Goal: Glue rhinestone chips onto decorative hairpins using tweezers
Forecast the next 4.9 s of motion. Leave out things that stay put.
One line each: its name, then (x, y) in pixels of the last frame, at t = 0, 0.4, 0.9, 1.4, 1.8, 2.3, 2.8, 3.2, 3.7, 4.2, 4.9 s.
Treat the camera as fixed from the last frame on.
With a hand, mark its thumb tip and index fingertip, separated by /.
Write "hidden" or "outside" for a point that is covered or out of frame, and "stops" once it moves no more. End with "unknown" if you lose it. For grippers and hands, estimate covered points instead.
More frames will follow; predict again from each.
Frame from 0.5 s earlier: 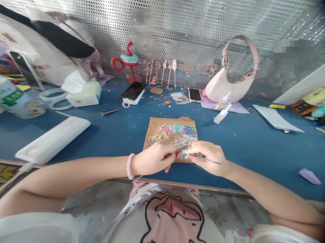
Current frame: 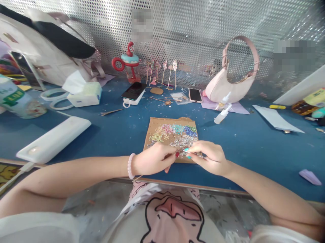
metal tweezers: (201, 157) (201, 157) (203, 159) (206, 161) (204, 159) (204, 160) (205, 162) (202, 159) (202, 164) (199, 171) (193, 171)
left hand: (175, 155)/(170, 167) (172, 155)/(170, 166) (175, 157)/(171, 167) (179, 159)/(173, 171) (178, 158)/(171, 167) (176, 159)/(171, 169) (180, 161)/(174, 173) (178, 158)/(171, 167) (177, 157)/(171, 168) (174, 157)/(181, 162) (175, 160)/(184, 157)
right hand: (189, 155)/(189, 156) (189, 155)/(189, 157) (190, 160)/(188, 159) (193, 163)/(192, 165) (190, 159)/(189, 159) (190, 162)/(189, 162) (192, 164)/(191, 166) (190, 158)/(188, 160) (190, 159)/(188, 161) (186, 163)/(184, 164) (183, 166)/(180, 166)

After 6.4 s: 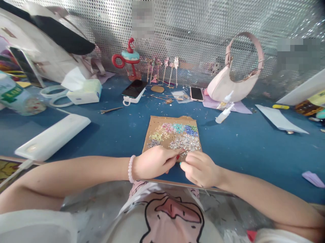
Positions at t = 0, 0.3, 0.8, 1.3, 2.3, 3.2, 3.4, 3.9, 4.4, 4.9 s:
metal tweezers: (197, 180) (198, 180) (194, 175) (198, 170) (206, 158) (210, 156) (208, 156) (206, 156) (206, 156) (205, 165)
gold decorative hairpin: (166, 161) (166, 161) (166, 163) (165, 162) (168, 161) (173, 167) (175, 167) (177, 166) (178, 167) (180, 168)
left hand: (175, 157)/(186, 152) (175, 158)/(187, 151) (175, 161)/(186, 154) (176, 159)/(183, 164) (180, 147)/(175, 164) (183, 157)/(189, 145) (182, 155)/(187, 145) (183, 154)/(187, 142) (184, 154)/(186, 143) (185, 155)/(186, 145)
right hand: (186, 168)/(182, 168) (187, 169)/(180, 168) (185, 168)/(181, 168) (186, 167)/(182, 169) (192, 155)/(191, 149) (191, 155)/(189, 150) (191, 155)/(188, 152) (190, 155)/(188, 153) (190, 153)/(188, 154) (190, 159)/(185, 156)

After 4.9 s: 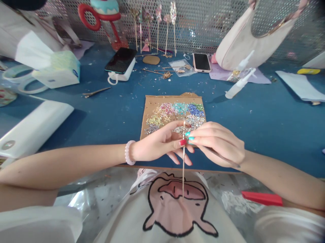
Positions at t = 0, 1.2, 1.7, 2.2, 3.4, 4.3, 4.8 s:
metal tweezers: (215, 153) (219, 150) (219, 154) (218, 157) (217, 158) (207, 142) (207, 145)
gold decorative hairpin: (184, 157) (173, 144) (174, 150) (173, 151) (173, 154) (175, 162) (175, 165)
left hand: (190, 142)/(191, 129) (181, 147)/(181, 160) (180, 151)/(178, 164) (179, 152)/(177, 166) (181, 154)/(177, 168) (184, 160)/(177, 167) (183, 167)/(180, 172)
right hand: (196, 145)/(191, 143) (194, 146)/(196, 146) (194, 153)/(194, 152) (196, 154)/(194, 153) (197, 156)/(192, 156) (193, 153)/(192, 155) (199, 160)/(194, 156)

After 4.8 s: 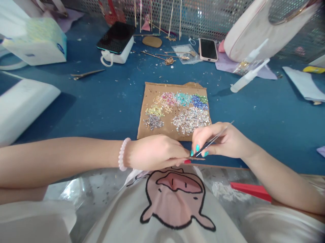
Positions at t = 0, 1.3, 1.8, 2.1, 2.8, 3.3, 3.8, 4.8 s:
metal tweezers: (213, 140) (229, 157) (222, 151) (223, 157) (233, 156) (207, 150) (206, 156) (209, 152)
gold decorative hairpin: (175, 159) (174, 158) (174, 158) (174, 158) (174, 158) (171, 151) (171, 152) (169, 150)
left hand: (185, 161)/(180, 166) (183, 162)/(180, 175) (181, 161)/(177, 173) (178, 161)/(175, 174) (179, 160)/(179, 173) (185, 148)/(181, 160) (184, 147)/(181, 157) (180, 147)/(181, 159)
right hand: (202, 155)/(198, 151) (208, 163)/(201, 170) (200, 163)/(198, 163) (204, 164)/(199, 169) (210, 162)/(204, 166) (198, 145)/(190, 146) stops

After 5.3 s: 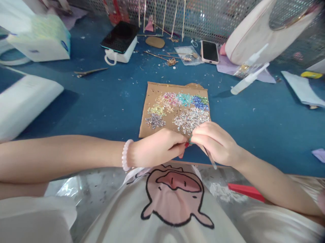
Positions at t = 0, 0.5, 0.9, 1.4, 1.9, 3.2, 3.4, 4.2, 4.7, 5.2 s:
metal tweezers: (208, 153) (211, 151) (214, 150) (217, 148) (230, 145) (220, 149) (221, 154) (221, 161) (217, 159) (217, 165)
gold decorative hairpin: (170, 148) (170, 150) (168, 152) (163, 155) (164, 154) (168, 155) (168, 156) (166, 158) stops
left hand: (181, 146)/(182, 158) (180, 148)/(179, 159) (179, 149)/(177, 161) (181, 148)/(179, 160) (186, 147)/(181, 159) (184, 153)/(178, 163) (183, 154)/(175, 164) (184, 160)/(172, 171) (179, 160)/(172, 171) (175, 164)/(169, 176)
right hand: (198, 142)/(190, 142) (195, 145)/(188, 143) (195, 147)/(190, 146) (202, 139)/(197, 141) (211, 148)/(198, 136) (200, 155)/(203, 154) (201, 158)/(204, 158) (202, 170)/(205, 165) (199, 164)/(203, 165) (201, 173)/(203, 171)

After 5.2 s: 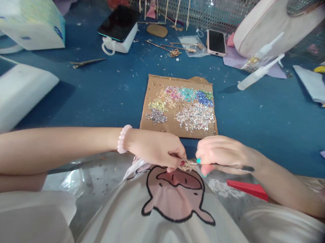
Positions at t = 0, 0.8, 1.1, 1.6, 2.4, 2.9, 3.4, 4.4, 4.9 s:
metal tweezers: (221, 165) (219, 163) (216, 165) (217, 162) (221, 161) (226, 158) (250, 149) (256, 151) (249, 161)
gold decorative hairpin: (168, 158) (168, 156) (168, 157) (169, 157) (168, 157) (170, 156) (173, 146) stops
left hand: (176, 163)/(170, 175) (179, 162)/(170, 172) (179, 162)/(170, 173) (176, 163)/(170, 177) (176, 164)/(169, 177) (182, 163)/(172, 174) (198, 141)/(181, 154) (198, 144)/(179, 154) (198, 141)/(205, 150)
right hand: (204, 173)/(206, 170) (201, 167)/(199, 168) (201, 162)/(197, 168) (200, 165)/(200, 171) (205, 166)/(204, 172) (206, 164)/(207, 169) (211, 146)/(220, 147) (212, 144)/(222, 150) (206, 145)/(221, 152)

